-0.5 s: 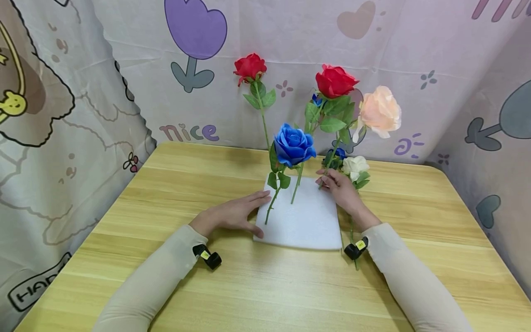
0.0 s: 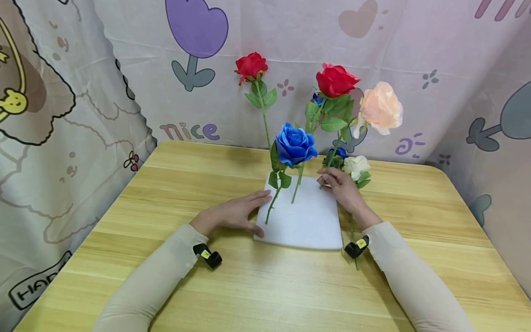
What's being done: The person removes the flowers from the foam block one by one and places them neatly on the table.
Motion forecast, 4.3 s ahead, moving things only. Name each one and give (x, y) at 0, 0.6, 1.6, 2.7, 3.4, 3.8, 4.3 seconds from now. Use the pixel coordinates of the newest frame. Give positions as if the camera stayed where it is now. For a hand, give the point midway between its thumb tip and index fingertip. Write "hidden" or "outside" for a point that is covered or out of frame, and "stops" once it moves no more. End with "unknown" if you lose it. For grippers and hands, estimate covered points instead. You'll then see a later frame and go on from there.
peach rose: (354, 123) (356, 114) (360, 117) (359, 135) (365, 154) (377, 167) (388, 176)
right hand: (318, 175) (320, 172) (330, 176) (355, 198) (367, 218) (378, 230) (390, 237)

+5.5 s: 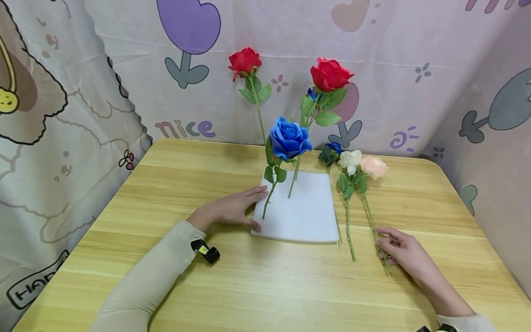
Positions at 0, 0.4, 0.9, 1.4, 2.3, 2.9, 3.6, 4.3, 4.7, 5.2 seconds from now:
right hand: (374, 236) (369, 235) (370, 234) (372, 231) (353, 219) (327, 214) (301, 210) (276, 207) (266, 208) (258, 211)

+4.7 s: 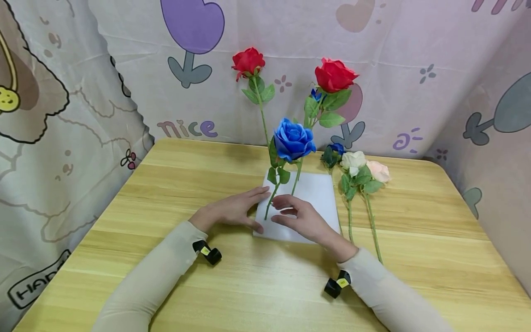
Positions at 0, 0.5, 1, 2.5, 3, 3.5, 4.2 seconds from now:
large bright blue rose: (283, 164) (283, 164) (282, 164) (276, 156) (283, 152) (286, 146) (285, 138)
right hand: (268, 210) (260, 212) (257, 214) (258, 213) (260, 211) (262, 207) (271, 203)

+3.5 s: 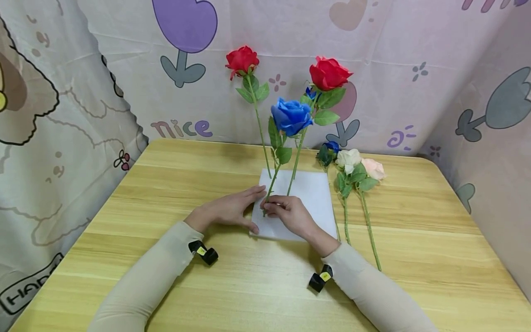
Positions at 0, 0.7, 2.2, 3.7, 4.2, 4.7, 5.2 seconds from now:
large bright blue rose: (281, 145) (280, 137) (315, 143) (392, 164) (401, 178) (397, 193) (391, 193)
right hand: (258, 206) (267, 202) (304, 208) (384, 229) (397, 243) (401, 254) (396, 251)

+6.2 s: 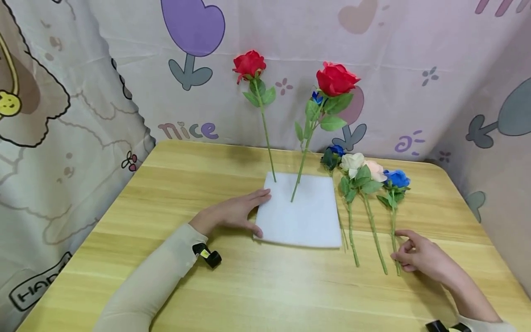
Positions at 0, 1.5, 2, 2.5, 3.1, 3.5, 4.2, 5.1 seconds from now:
right hand: (393, 246) (334, 196) (313, 184) (303, 180) (292, 182) (290, 187) (287, 190) (285, 190)

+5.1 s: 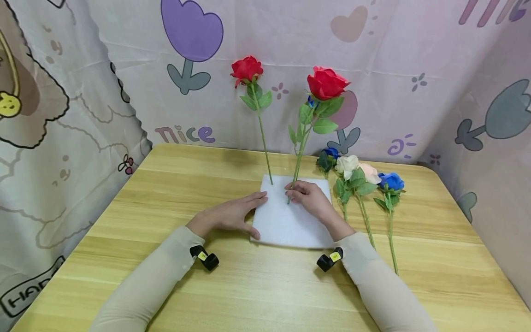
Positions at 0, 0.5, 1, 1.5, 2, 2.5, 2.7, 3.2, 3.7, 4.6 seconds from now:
large red rose: (314, 115) (309, 115) (310, 114) (312, 109) (309, 102) (321, 105) (325, 108) (336, 113) (344, 119) (384, 132)
right hand: (282, 191) (283, 189) (284, 189) (284, 186) (288, 185) (300, 188) (305, 190) (318, 194) (333, 201) (366, 214)

